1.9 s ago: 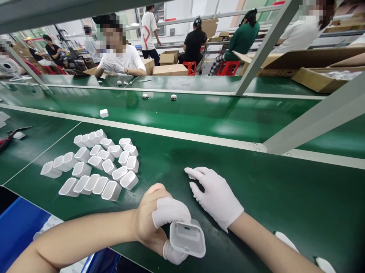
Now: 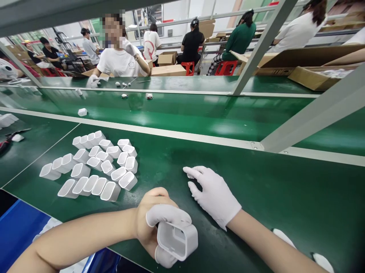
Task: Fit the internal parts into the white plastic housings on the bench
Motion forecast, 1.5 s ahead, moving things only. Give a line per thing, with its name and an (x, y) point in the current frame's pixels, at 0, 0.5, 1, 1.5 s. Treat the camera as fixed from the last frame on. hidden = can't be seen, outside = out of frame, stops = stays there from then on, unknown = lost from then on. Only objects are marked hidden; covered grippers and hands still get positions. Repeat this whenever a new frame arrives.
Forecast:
white plastic housing: hidden (187, 242) (188, 235) (191, 198)

